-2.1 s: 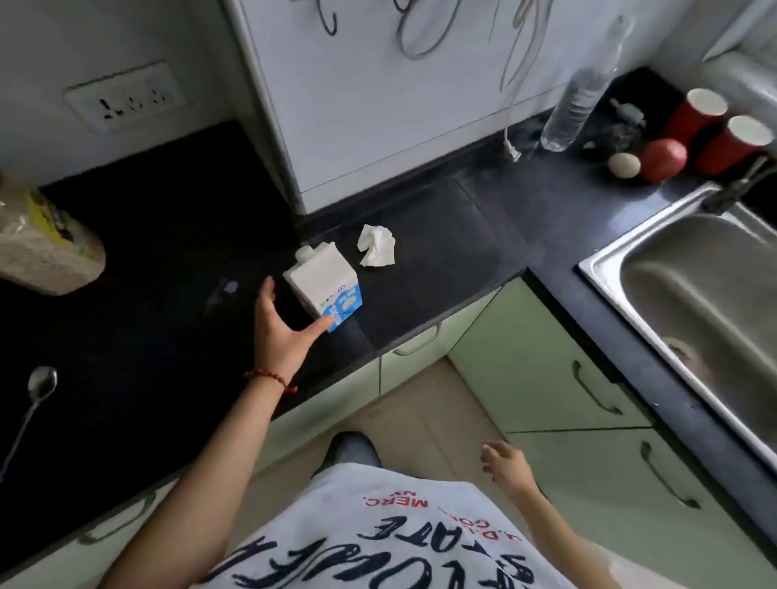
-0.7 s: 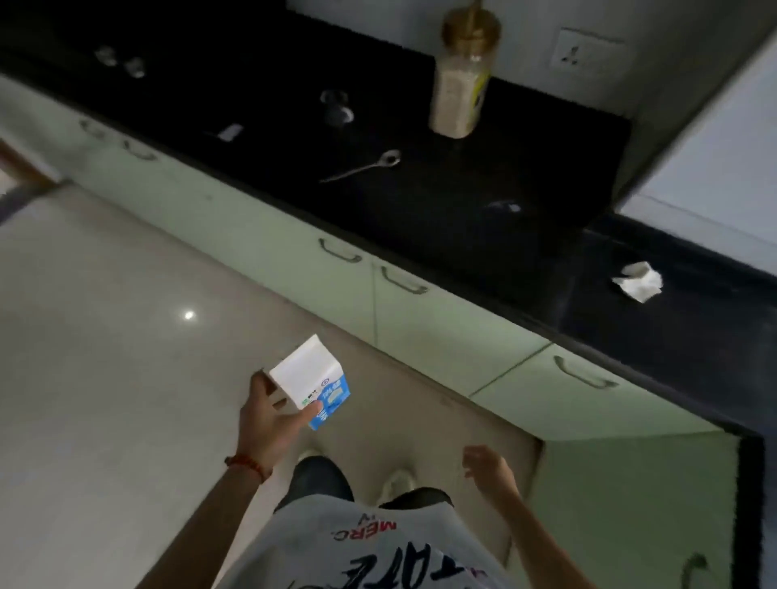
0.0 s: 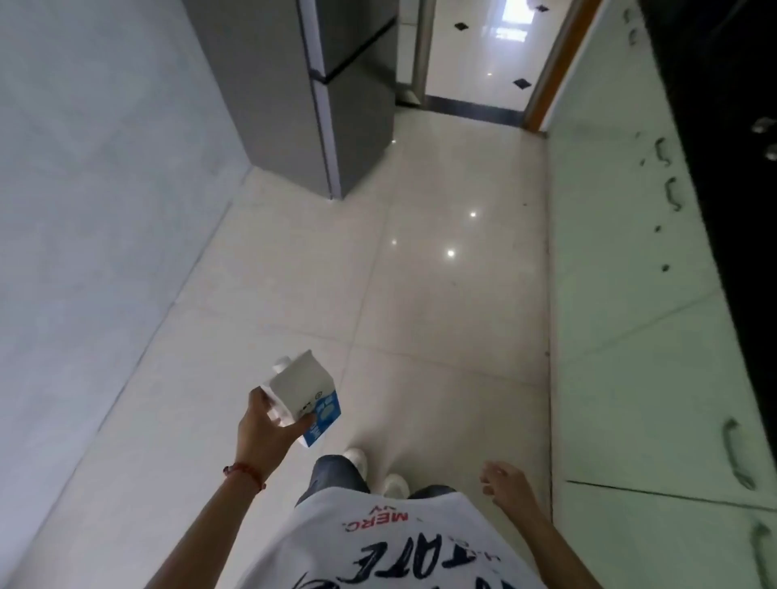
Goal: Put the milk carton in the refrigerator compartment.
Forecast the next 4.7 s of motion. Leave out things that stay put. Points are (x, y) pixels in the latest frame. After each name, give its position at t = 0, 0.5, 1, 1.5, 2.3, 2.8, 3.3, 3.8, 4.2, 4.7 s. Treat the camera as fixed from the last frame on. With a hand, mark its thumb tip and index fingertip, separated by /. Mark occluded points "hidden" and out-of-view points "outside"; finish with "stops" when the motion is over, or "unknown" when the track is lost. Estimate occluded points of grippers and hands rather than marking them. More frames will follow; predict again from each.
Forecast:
white and blue milk carton: (305, 397) (204, 375) (195, 192) (196, 113) outside outside outside outside outside outside
gray upper refrigerator door: (352, 24) (352, 24) (352, 24) (352, 24) (352, 24) outside outside outside outside outside
left hand: (312, 417)/(280, 395) (217, 385)/(180, 385) (200, 200)/(174, 191) (201, 117)/(177, 110) outside outside outside outside outside outside
right hand: (484, 469)/(478, 478) (380, 335)/(376, 341) (344, 245)/(340, 249) (315, 145)/(312, 146) outside outside outside outside outside outside

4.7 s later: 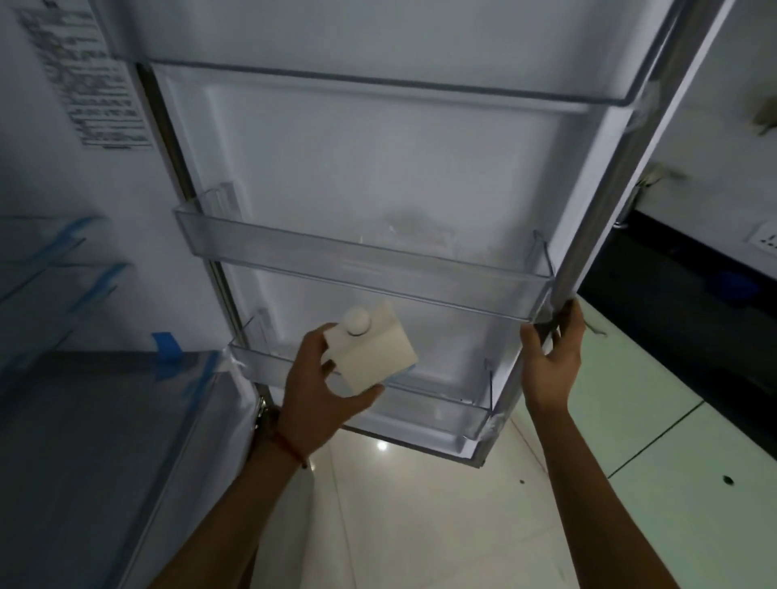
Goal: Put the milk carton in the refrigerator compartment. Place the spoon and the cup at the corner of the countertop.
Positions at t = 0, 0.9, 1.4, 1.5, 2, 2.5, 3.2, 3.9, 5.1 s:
white and blue milk carton: (370, 349) (405, 364) (405, 364) (405, 364) (405, 364) (405, 364) hidden hidden hidden
gray upper refrigerator door: (395, 200) (388, 193) (396, 211) (398, 225) (356, 281) (212, 413) outside (29, 499) (29, 499)
left hand: (383, 392)/(352, 326) (404, 365)/(388, 357) (376, 407)/(362, 399) (362, 417)/(351, 405) (267, 536)/(261, 477) unknown
right hand: (524, 323)/(567, 297) (525, 302)/(563, 280) (565, 347)/(571, 321) (572, 354)/(586, 328) (492, 506)/(540, 430) outside outside outside unknown

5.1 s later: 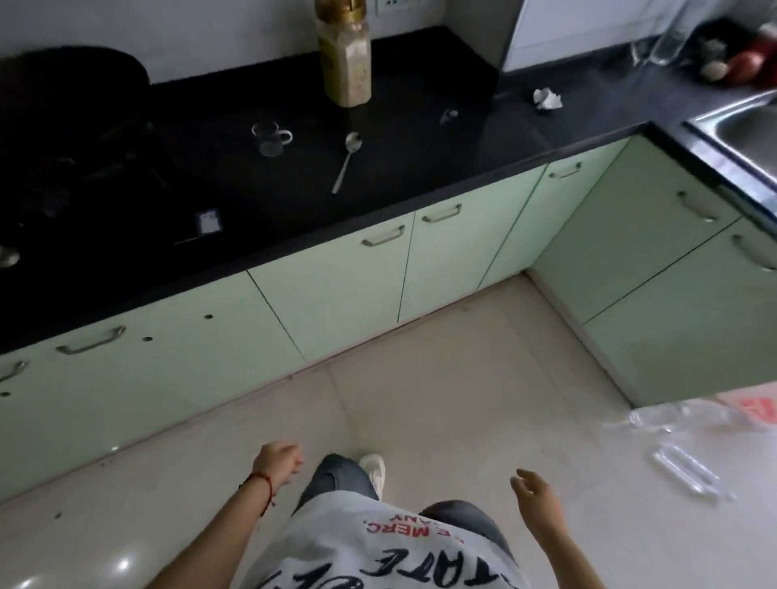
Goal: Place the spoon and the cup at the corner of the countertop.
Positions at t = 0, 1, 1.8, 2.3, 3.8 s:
long metal spoon: (346, 162) (346, 162) (343, 173) (360, 171) (308, 316)
small glass cup with white handle: (270, 138) (270, 138) (270, 138) (269, 136) (344, 498)
left hand: (300, 449)/(305, 456) (322, 296)/(329, 296) (306, 205)/(311, 204) (287, 132)/(246, 115) (351, 453)/(327, 501)
right hand: (512, 481)/(515, 475) (407, 167)/(400, 170) (355, 138)/(352, 140) (378, 141)/(372, 138) (280, 280)/(279, 284)

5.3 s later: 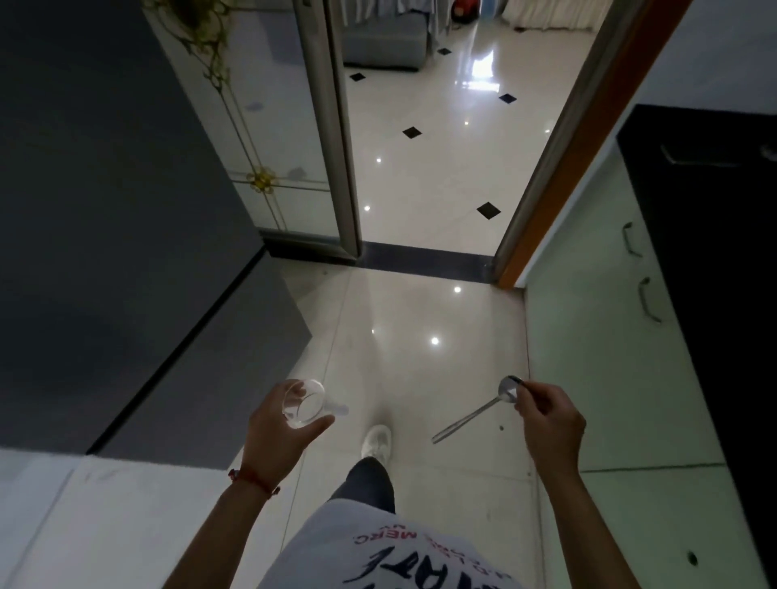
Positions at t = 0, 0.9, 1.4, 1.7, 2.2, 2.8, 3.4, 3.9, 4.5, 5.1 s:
long metal spoon: (480, 409) (603, 210) (705, 188) outside outside outside hidden hidden hidden hidden
small glass cup with white handle: (306, 403) (508, 158) (645, 117) (712, 97) (752, 95) (757, 99) (754, 114) outside outside outside
left hand: (333, 419)/(310, 387) (520, 173)/(518, 149) (655, 130)/(654, 115) (714, 110)/(727, 93) (749, 114)/(771, 90) (756, 119)/(776, 94) (757, 128)/(767, 115) outside outside outside
right hand: (521, 390)/(519, 385) (645, 207)/(647, 201) (762, 193)/(757, 193) outside outside outside outside outside outside outside

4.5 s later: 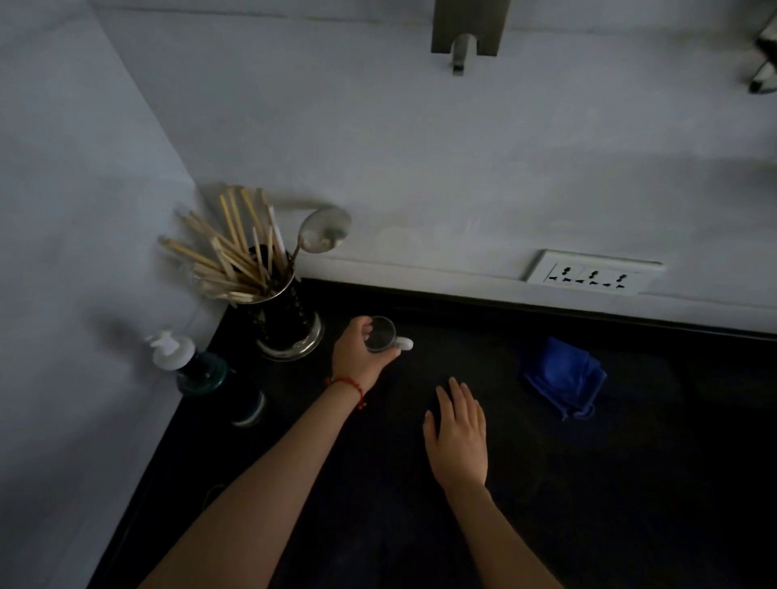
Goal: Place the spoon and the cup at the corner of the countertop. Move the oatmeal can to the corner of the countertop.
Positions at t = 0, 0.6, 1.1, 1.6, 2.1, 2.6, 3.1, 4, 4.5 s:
small glass cup with white handle: (380, 336) (381, 319) (381, 325) (381, 325) hidden hidden hidden hidden hidden
left hand: (400, 351)/(376, 323) (401, 336)/(363, 303) (390, 468)/(392, 439) outside outside outside outside outside outside
right hand: (428, 410)/(440, 385) (425, 421)/(438, 399) (447, 455)/(463, 424) outside outside unknown

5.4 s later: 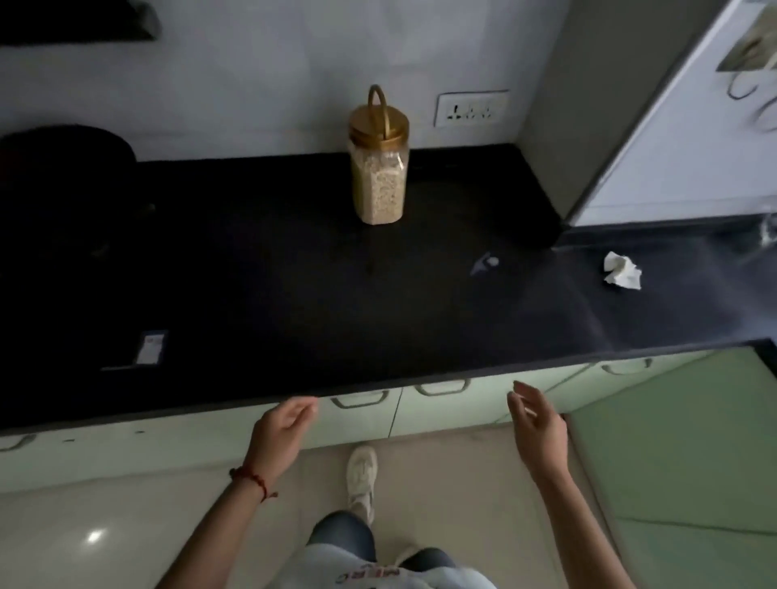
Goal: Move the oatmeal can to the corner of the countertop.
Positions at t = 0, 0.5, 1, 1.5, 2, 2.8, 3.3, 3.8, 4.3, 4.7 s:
oatmeal jar with gold lid and yellow label: (379, 168) (379, 168) (379, 168) (365, 179) (364, 181) (312, 276) outside outside outside outside
left hand: (316, 407)/(323, 404) (326, 205)/(328, 209) (347, 128)/(358, 147) (328, 185)/(335, 165) (342, 196)/(352, 175) (304, 269)/(272, 280) outside outside unknown
right hand: (510, 394)/(511, 385) (425, 238)/(435, 228) (369, 191)/(400, 170) (352, 191)/(402, 161) (353, 191)/(390, 159) (327, 241)/(312, 240) outside/(43, 572) outside outside unknown

